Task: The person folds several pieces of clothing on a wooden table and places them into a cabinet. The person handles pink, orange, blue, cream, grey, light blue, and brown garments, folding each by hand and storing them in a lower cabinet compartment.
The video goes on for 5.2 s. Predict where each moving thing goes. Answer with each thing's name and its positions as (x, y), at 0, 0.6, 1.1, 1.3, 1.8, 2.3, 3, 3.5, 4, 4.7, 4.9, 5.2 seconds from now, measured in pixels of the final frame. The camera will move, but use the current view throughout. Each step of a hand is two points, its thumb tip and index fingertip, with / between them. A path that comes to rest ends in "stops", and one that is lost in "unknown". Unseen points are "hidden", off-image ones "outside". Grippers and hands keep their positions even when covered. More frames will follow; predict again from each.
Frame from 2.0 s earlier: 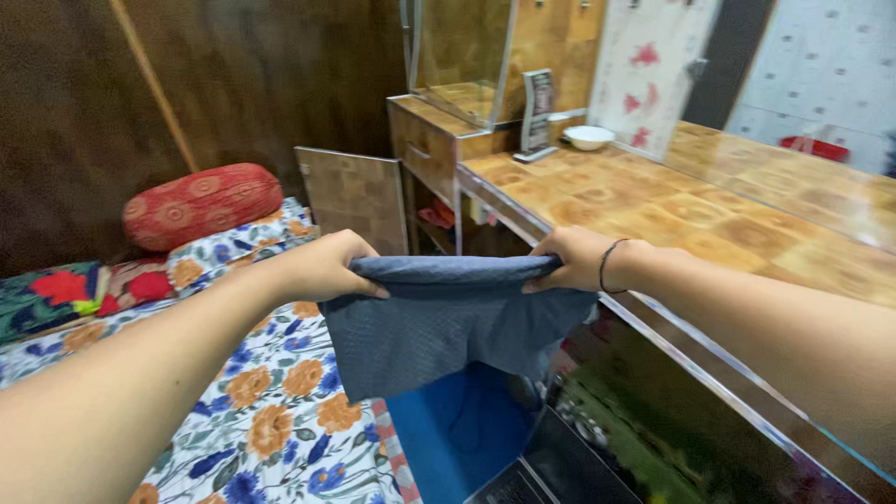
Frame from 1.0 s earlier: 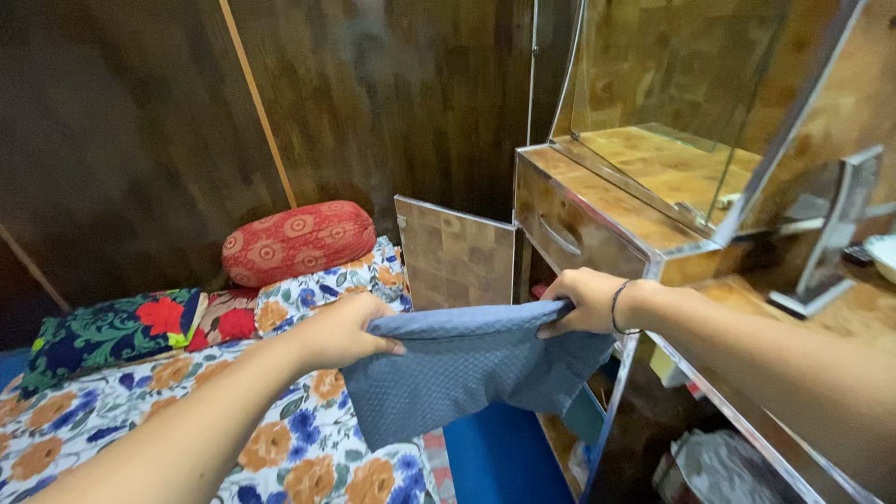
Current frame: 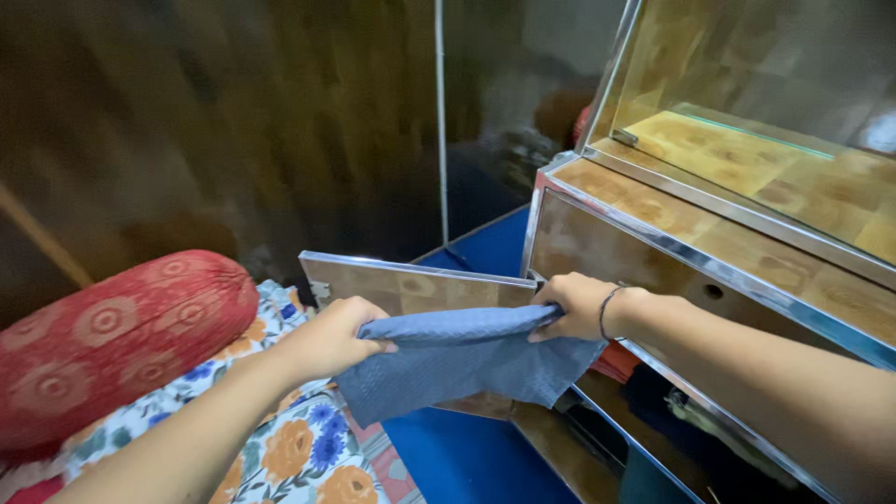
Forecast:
grey folded garment: (459, 353) (438, 302) (462, 374) (469, 371) (500, 355) (550, 326) (582, 301) (583, 301) (566, 315) stops
left hand: (390, 352)/(393, 341) (416, 318)/(418, 311) (450, 354)/(451, 350) (455, 345)/(455, 340) (485, 316)/(486, 315) (546, 292)/(547, 288) (596, 272)/(587, 263) (592, 321)/(601, 305) (562, 331)/(559, 308) (459, 310)/(444, 287) (444, 288)/(430, 266) (432, 265)/(419, 243)
right hand: (533, 342)/(535, 322) (516, 324)/(520, 313) (522, 365)/(529, 360) (524, 354)/(530, 348) (555, 331)/(586, 330) (623, 314)/(644, 308) (651, 298)/(664, 302) (615, 317)/(628, 322) (572, 330)/(594, 317) (462, 318)/(472, 292) (446, 296)/(452, 268) (436, 272)/(440, 244)

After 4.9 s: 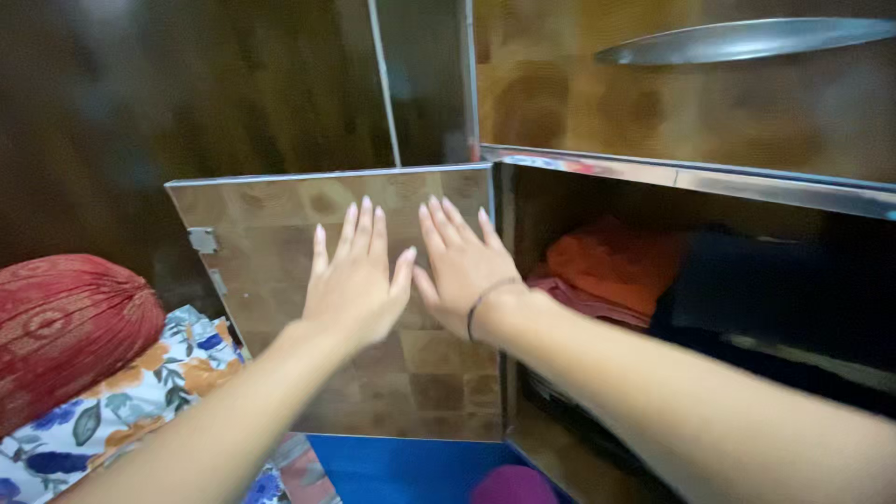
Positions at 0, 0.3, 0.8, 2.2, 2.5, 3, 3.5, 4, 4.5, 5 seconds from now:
left hand: (407, 251)/(370, 204) (375, 198)/(341, 158) (390, 172)/(347, 122) unknown
right hand: (413, 268)/(423, 202) (383, 213)/(389, 152) (396, 189)/(419, 109) unknown

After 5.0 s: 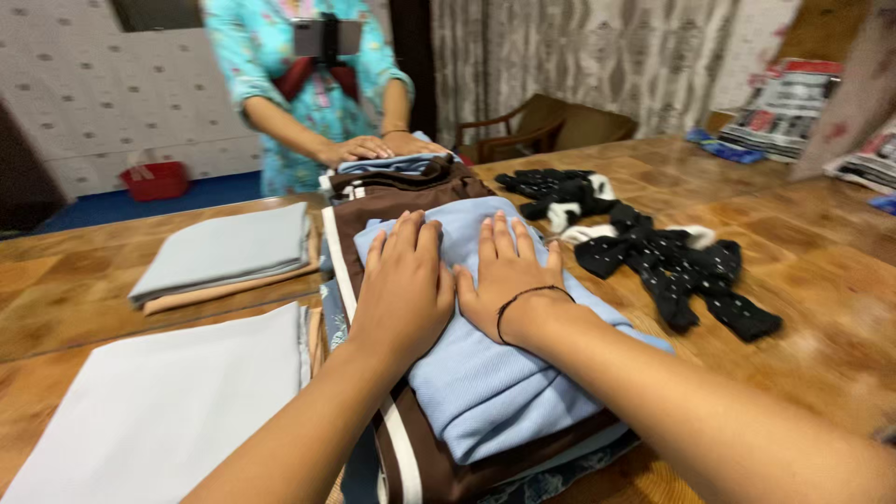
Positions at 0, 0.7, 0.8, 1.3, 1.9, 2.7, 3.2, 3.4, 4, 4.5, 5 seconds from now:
light blue folded garment: (483, 329) (449, 322) (465, 328) (496, 362) hidden hidden hidden hidden hidden hidden hidden
left hand: (441, 266)/(429, 223) (405, 320)/(337, 315) (429, 321)/(357, 327) (385, 329)/(372, 289) unknown
right hand: (463, 271)/(492, 221) (485, 310)/(530, 270) (498, 308)/(537, 278) (528, 275)/(467, 277) unknown

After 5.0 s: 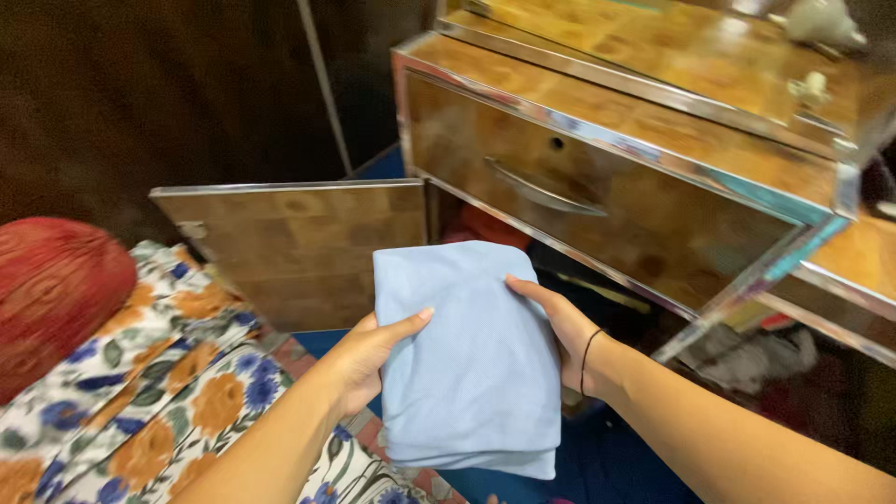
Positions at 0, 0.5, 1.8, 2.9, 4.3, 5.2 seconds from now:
light blue folded garment: (468, 357) (516, 340) (586, 255) hidden hidden hidden
left hand: (431, 313)/(439, 313) (490, 293)/(483, 298) (567, 295)/(560, 270) outside unknown
right hand: (513, 281)/(511, 315) (544, 310)/(540, 313) (586, 305)/(613, 282) outside unknown

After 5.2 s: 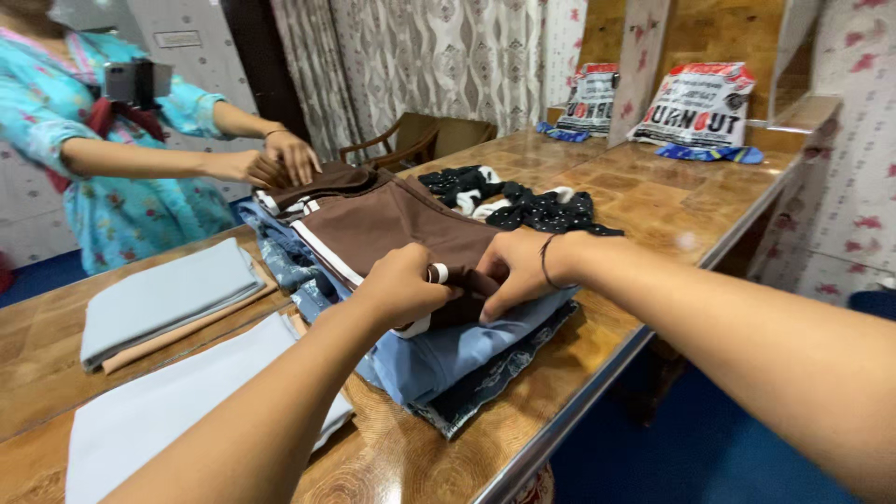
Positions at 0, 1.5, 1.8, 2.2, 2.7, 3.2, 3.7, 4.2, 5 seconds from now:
brown garment with white stripes: (399, 238) (424, 229) (458, 250) (480, 320) (481, 371) (489, 360) (472, 315) (437, 297) outside
left hand: (456, 292)/(427, 278) (350, 265)/(375, 290) (352, 267)/(433, 306) (482, 289)/(461, 312) (590, 285)/(519, 226) (571, 299)/(494, 230) (462, 488)/(376, 494) outside/(330, 463) unknown
right hand: (495, 319)/(511, 300) (494, 272)/(473, 275) (540, 288)/(494, 284) (541, 249)/(493, 227) (545, 203)/(467, 235) (574, 249)/(517, 289) (554, 189)/(506, 177) (541, 168)/(521, 178) (226, 441)/(197, 453)

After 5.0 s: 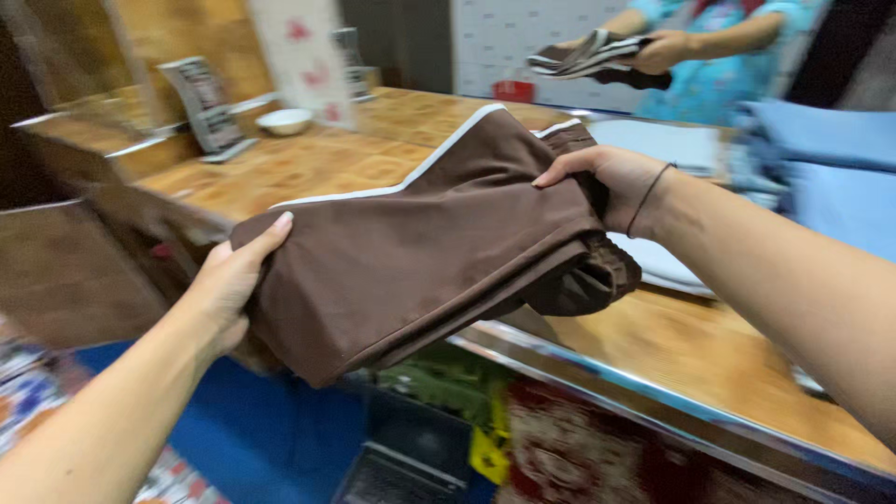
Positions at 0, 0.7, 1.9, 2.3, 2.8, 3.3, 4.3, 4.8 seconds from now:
brown garment with white stripes: (434, 245) (20, 320) outside outside (45, 238) (134, 230) (130, 212) hidden
left hand: (285, 221)/(301, 227) outside outside outside outside/(19, 226) (112, 210)/(118, 196) (121, 235)/(135, 224) (74, 255)/(105, 239)
right hand: (543, 180)/(530, 183) (113, 230)/(116, 237) (10, 220)/(24, 233) (17, 221)/(33, 233) (81, 229)/(96, 238) (175, 215)/(181, 216) (149, 241)/(173, 230) (62, 248)/(86, 224)

